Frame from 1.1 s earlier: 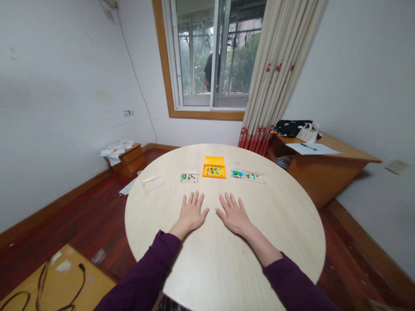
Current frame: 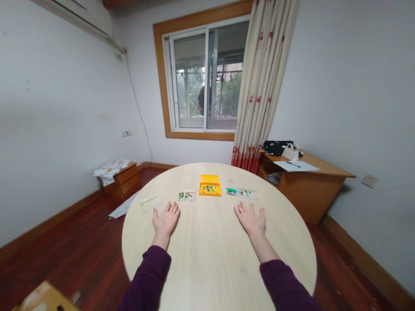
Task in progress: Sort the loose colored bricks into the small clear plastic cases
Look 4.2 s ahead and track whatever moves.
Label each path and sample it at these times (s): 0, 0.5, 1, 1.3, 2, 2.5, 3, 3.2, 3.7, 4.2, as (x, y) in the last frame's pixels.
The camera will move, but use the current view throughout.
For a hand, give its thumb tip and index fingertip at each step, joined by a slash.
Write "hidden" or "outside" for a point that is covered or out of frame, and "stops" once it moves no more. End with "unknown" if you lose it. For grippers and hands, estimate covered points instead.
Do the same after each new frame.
clear plastic case: (150, 204) (150, 204) (150, 204) (150, 204) (164, 198) (168, 197) (170, 198) (166, 202) (170, 214) (194, 210)
clear plastic case: (246, 194) (246, 194) (246, 194) (246, 194) (244, 194) (243, 197) (242, 192) (235, 196) (224, 209) (219, 214)
left hand: (155, 207)/(169, 200) (169, 205)/(165, 211) (165, 205)/(157, 213) (140, 206)/(135, 211) (159, 199)/(151, 195) (161, 197)/(153, 191) (161, 197)/(161, 198) (155, 197)/(156, 198) (158, 205)/(160, 204) (185, 203)/(188, 201)
right hand: (264, 207)/(253, 200) (258, 203)/(248, 203) (254, 200)/(257, 210) (259, 196)/(260, 197) (250, 192)/(258, 187) (250, 192)/(250, 193) (246, 184)/(249, 187) (238, 188)/(239, 190) (228, 199)/(228, 202) (224, 208)/(222, 209)

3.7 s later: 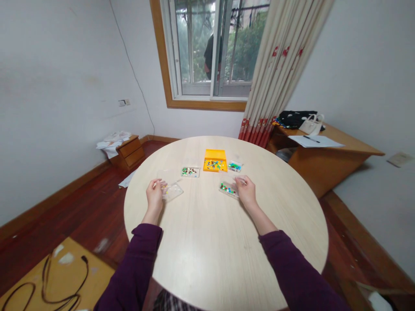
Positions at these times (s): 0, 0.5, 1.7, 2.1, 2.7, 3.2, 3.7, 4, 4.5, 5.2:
clear plastic case: (172, 191) (198, 189) (205, 189) (212, 200) (183, 187) (166, 179) (163, 177) stops
small clear case with white label: (235, 167) (235, 167) (235, 167) (235, 167) (235, 167) (235, 167) (235, 167) (235, 167) (234, 184) (229, 187)
clear plastic case: (230, 187) (224, 193) (230, 188) (234, 186) (250, 184) (264, 181) (268, 181) stops
left hand: (159, 181)/(161, 181) (187, 180)/(190, 178) (194, 185)/(198, 185) (204, 193)/(206, 197) (169, 176)/(166, 176) (154, 176)/(151, 174) (157, 171)/(152, 165) (185, 178)/(185, 173) (182, 177)/(182, 177) (179, 179)/(179, 175)
right hand: (235, 178)/(235, 180) (230, 187)/(228, 188) (239, 189)/(236, 190) (246, 184)/(244, 186) (259, 175)/(260, 176) (274, 178)/(280, 174) (275, 173)/(279, 167) (236, 175)/(236, 168) (240, 178)/(240, 179) (236, 181)/(233, 180)

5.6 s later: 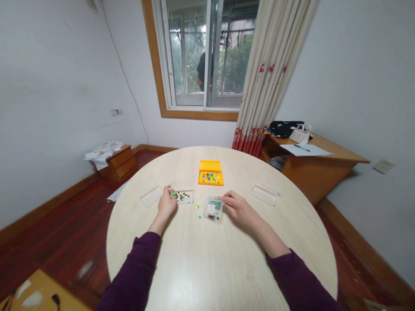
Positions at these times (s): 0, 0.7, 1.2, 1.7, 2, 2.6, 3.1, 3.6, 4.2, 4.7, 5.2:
clear plastic case: (183, 197) (181, 196) (198, 204) (206, 211) (208, 212) (184, 199) (179, 193) (177, 194) (177, 193) (173, 191) (173, 190)
small clear case with white label: (213, 208) (221, 194) (231, 185) (232, 185) (232, 185) (232, 194) (231, 196) (232, 195) (236, 191) (233, 187) (233, 187)
left hand: (172, 196)/(171, 187) (170, 189)/(173, 187) (187, 200)/(193, 200) (196, 205)/(200, 208) (198, 207)/(202, 212) (174, 187)/(169, 191) (173, 191)/(171, 190) (172, 192)/(171, 189) (166, 190)/(166, 186) (162, 188)/(163, 186) (162, 188)/(163, 185)
right hand: (224, 204)/(216, 201) (232, 194)/(226, 190) (241, 190)/(238, 184) (242, 189)/(239, 184) (242, 189)/(239, 183) (239, 187)/(236, 190) (237, 188)/(236, 190) (238, 189)/(237, 190) (244, 190)/(245, 184) (217, 166)/(221, 164) (213, 172)/(215, 172)

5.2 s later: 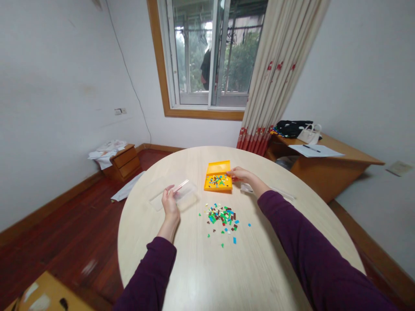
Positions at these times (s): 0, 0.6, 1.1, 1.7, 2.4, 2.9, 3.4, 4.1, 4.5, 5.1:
clear plastic case: (156, 201) (156, 201) (156, 201) (156, 201) (156, 201) (156, 201) (156, 201) (156, 201) (156, 201) (165, 196)
clear plastic case: (185, 193) (187, 196) (184, 196) (184, 197) (183, 197) (191, 197) (193, 194) (219, 178) (242, 185) (248, 188)
yellow hinged plastic case: (219, 177) (229, 179) (227, 218) (218, 226) (236, 171) (216, 172) (210, 177) (221, 178) stops
small clear case with white label: (246, 187) (246, 187) (246, 187) (246, 187) (246, 187) hidden hidden (257, 194) (267, 189) (261, 191)
left hand: (172, 191)/(173, 187) (175, 192)/(175, 188) (171, 191)/(172, 188) (172, 191)/(172, 188) (172, 191)/(173, 188) (183, 190)/(184, 188) (182, 189)/(182, 187) (209, 169)/(210, 170) (229, 174)/(231, 175) (172, 198)/(164, 191)
right hand: (224, 173)/(225, 174) (240, 180)/(238, 182) (243, 212)/(234, 203) (239, 224)/(230, 215) (244, 172)/(241, 177) (222, 166)/(224, 167) (220, 169)/(222, 168) (262, 196)/(258, 196) (269, 194)/(263, 194) (262, 195)/(257, 196)

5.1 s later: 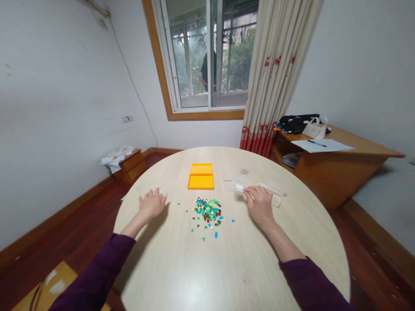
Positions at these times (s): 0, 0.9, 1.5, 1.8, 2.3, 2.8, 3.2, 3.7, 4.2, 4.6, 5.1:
clear plastic case: (159, 195) (185, 183) (185, 183) (185, 183) (195, 179) (206, 179) stops
clear plastic case: (232, 185) (232, 185) (232, 185) (233, 188) (239, 186) (237, 187) (211, 189) (178, 183) stops
yellow hinged plastic case: (201, 176) (201, 176) (201, 176) (201, 176) (213, 172) (223, 171) (224, 171) (224, 171) (224, 171) (223, 171) (287, 139)
small clear case with white label: (241, 187) (219, 195) (155, 191) stops
left hand: (163, 197)/(158, 190) (218, 205)/(217, 206) (153, 196)/(153, 198) (158, 191)/(158, 185) (208, 186)/(207, 180) (209, 184)/(211, 175) (204, 196)/(201, 199) (175, 189)/(174, 192) (208, 187)/(209, 180) (205, 188)/(208, 181) (219, 191)/(222, 183)
right hand: (246, 191)/(242, 193) (223, 206)/(217, 204) (241, 198)/(238, 189) (242, 197)/(239, 192) (242, 197)/(241, 192) (243, 191)/(241, 191) (223, 202)/(216, 197) (234, 195)/(229, 185) (253, 193)/(248, 184) (233, 181)/(232, 183) (291, 154)/(288, 155)

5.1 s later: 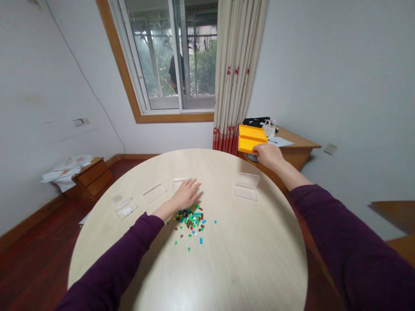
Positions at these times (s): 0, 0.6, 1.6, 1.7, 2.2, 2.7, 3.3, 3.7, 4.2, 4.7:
clear plastic case: (182, 184) (182, 184) (182, 184) (182, 184) (180, 186) (181, 203) (184, 201) stops
clear plastic case: (154, 193) (154, 193) (154, 193) (154, 193) (154, 195) (157, 208) stops
yellow hinged plastic case: (252, 140) (260, 166) (241, 188) stops
small clear case with white label: (126, 208) (126, 208) (126, 208) (126, 208) (126, 208) (123, 232) stops
clear plastic case: (246, 190) (222, 180) (210, 185) (210, 185) (210, 185) (210, 185) (210, 191) stops
left hand: (199, 194)/(201, 185) (224, 197)/(223, 184) (142, 218)/(144, 209) (138, 215)/(138, 205) (155, 202)/(152, 197) (163, 217)/(157, 210) (161, 216)/(153, 209) (156, 227)/(150, 216) (179, 219)/(179, 210) (177, 211)/(177, 205)
right hand: (256, 152)/(254, 153) (262, 177)/(259, 179) (214, 195)/(213, 188) (214, 197)/(213, 187) (180, 193)/(181, 186) (183, 213)/(183, 207) (207, 197)/(209, 189) (241, 204)/(243, 194) (215, 210)/(212, 200) (199, 211)/(197, 201)

